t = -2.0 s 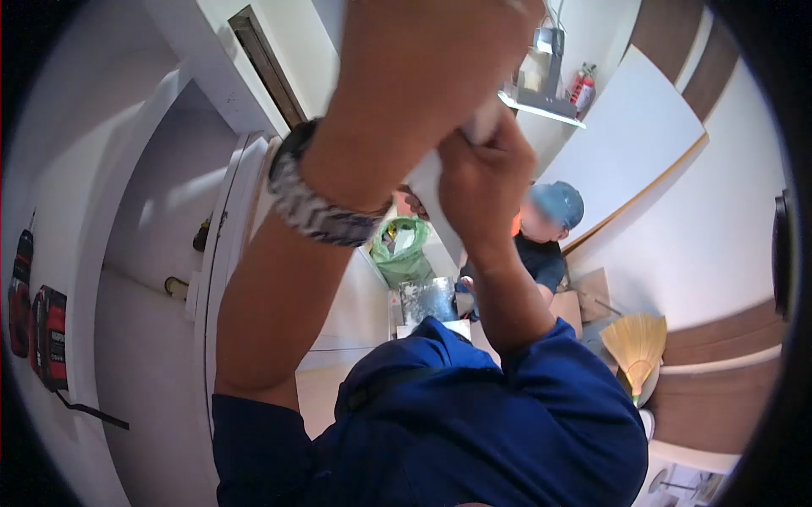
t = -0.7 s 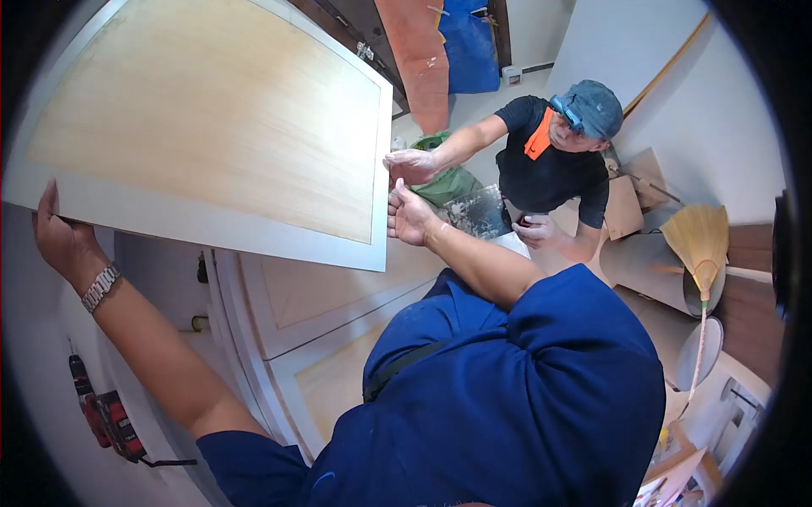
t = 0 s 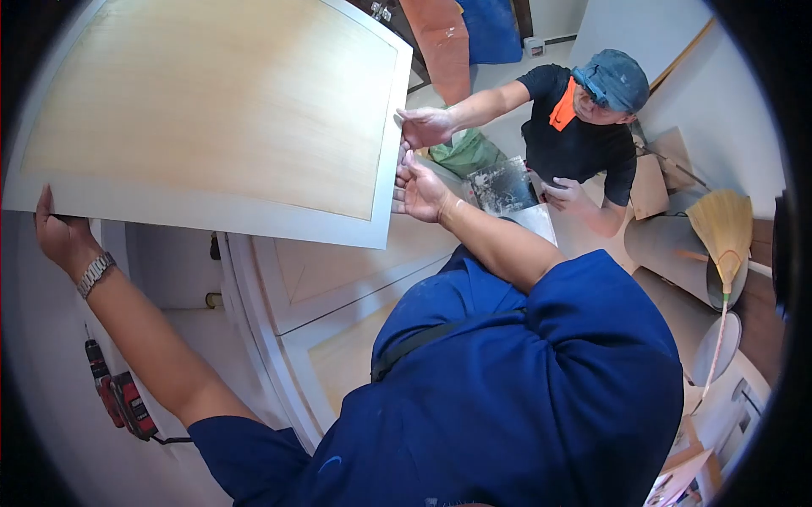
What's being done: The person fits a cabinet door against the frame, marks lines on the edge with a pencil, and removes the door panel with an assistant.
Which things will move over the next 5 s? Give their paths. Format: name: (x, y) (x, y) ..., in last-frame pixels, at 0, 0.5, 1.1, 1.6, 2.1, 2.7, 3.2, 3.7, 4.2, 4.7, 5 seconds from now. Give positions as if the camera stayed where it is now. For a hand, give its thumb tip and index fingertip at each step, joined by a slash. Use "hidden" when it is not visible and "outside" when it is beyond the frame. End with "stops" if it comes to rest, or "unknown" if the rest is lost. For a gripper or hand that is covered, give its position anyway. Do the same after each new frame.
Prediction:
white-framed wooden cabinet door: (228, 108) (237, 97) (232, 94) (206, 116) (227, 135) (300, 83) (375, 98) (442, 167) (482, 204) (483, 217) (484, 226)
left hand: (50, 193)/(52, 181) (54, 190)/(57, 179) (45, 198)/(46, 187) (40, 245)/(27, 243) unknown
right hand: (411, 149)/(380, 170) (416, 151)/(384, 169) (409, 154)/(386, 167) (408, 170)/(391, 175) (416, 188)/(396, 204) (433, 175)/(422, 201) (476, 195)/(460, 207) (518, 237)/(506, 239) (543, 265)/(535, 256) (536, 282)/(531, 274) (530, 294)/(525, 286)

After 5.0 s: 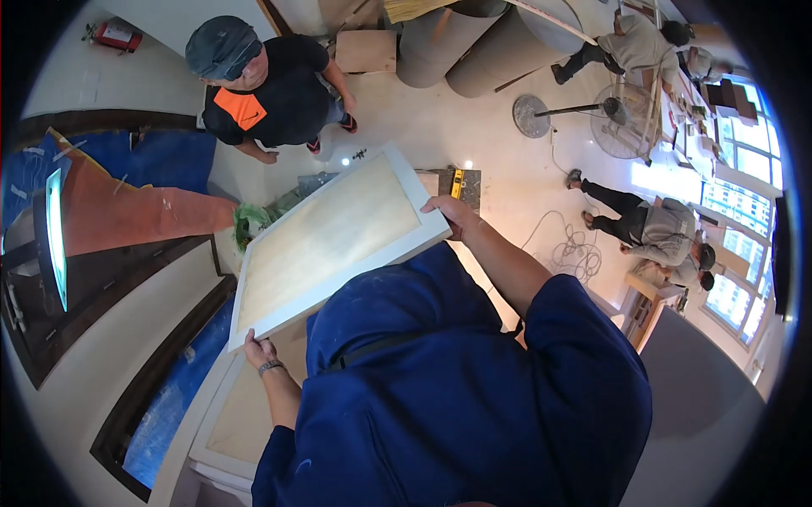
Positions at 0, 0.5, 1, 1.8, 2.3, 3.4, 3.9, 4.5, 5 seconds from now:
white-framed wooden cabinet door: (336, 241) (331, 243) (353, 234) (385, 192) (393, 187) stops
left hand: (247, 326)/(253, 328) (245, 321)/(246, 319) (281, 298)/(278, 298) (306, 244)/(301, 245) (308, 240)/(304, 241) (427, 197)/(427, 182) (424, 201)/(428, 187) stops
right hand: (422, 209)/(414, 211) (415, 218)/(407, 212) (446, 206)/(441, 207) (458, 172)/(454, 175) (458, 168)/(455, 171) (472, 176)/(462, 181) (473, 190)/(470, 188) (471, 210)/(472, 194) (475, 212)/(474, 198)

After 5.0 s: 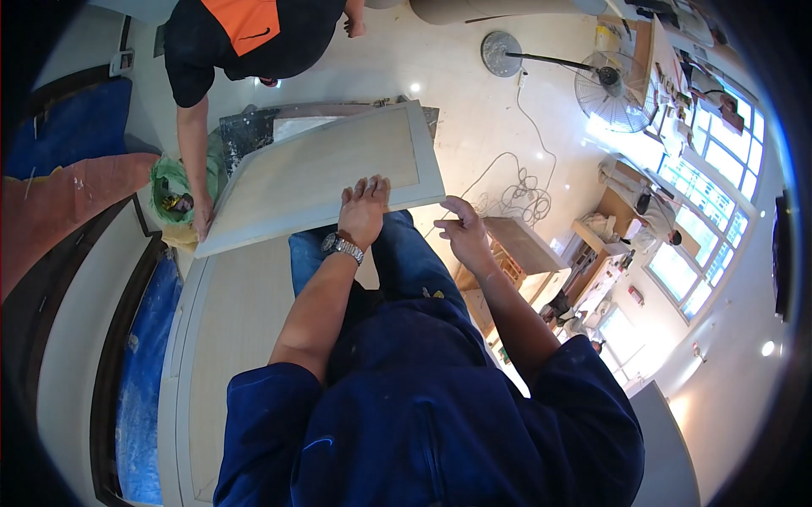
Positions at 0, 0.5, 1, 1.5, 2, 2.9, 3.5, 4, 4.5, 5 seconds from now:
white-framed wooden cabinet door: (330, 175) (329, 173) (330, 174) (328, 172) (326, 172) (325, 172) (325, 171) (327, 166) (322, 158) (323, 157)
small pencil: hidden hidden (459, 202) (449, 192) (449, 198) (444, 193) (442, 185) (430, 142) (426, 111) (424, 108)
right hand: (448, 224)/(447, 199) (452, 225)/(455, 196) (448, 199)/(446, 194) (448, 186)/(449, 194) (446, 189)/(450, 195) (442, 186)/(444, 191) (442, 179)/(444, 185) (430, 139)/(431, 143) (426, 107)/(415, 105) (420, 102)/(420, 104)

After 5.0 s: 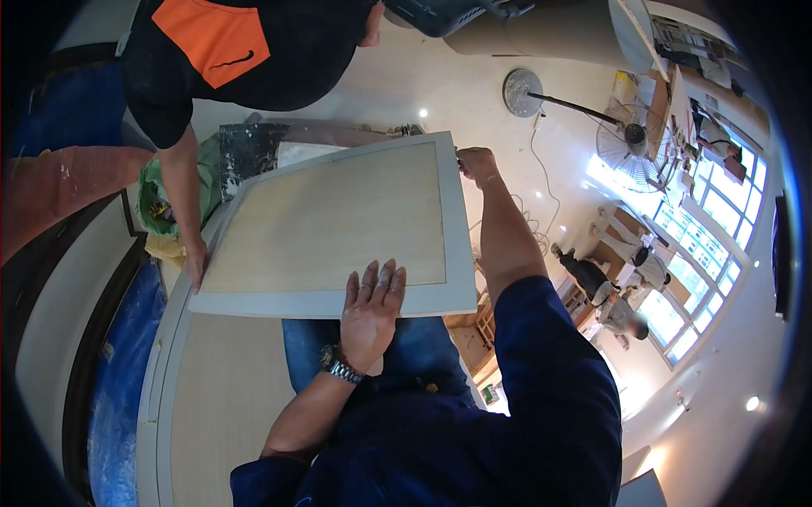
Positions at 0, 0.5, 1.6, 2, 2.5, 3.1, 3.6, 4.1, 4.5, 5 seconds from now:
white-framed wooden cabinet door: (340, 226) (338, 226) (341, 268) (397, 308) (657, 360) (561, 260) (608, 262) (687, 327) stops
left hand: (389, 302)/(398, 270) (393, 300)/(400, 269) (399, 273)/(406, 243) (393, 237)/(404, 207) (321, 191)/(317, 172) (303, 192)/(302, 178) (341, 164)/(342, 155) (448, 222)/(451, 202) (240, 337)/(241, 329) (240, 393)/(235, 376)
right hand: (457, 154)/(455, 157) (457, 164)/(459, 169) (502, 281)/(496, 281) (484, 337)/(484, 333) (486, 337)/(481, 335) (487, 344)/(482, 340) (487, 350)/(482, 346) (481, 339)/(477, 335) (485, 351)/(480, 353) (501, 330)/(495, 327)

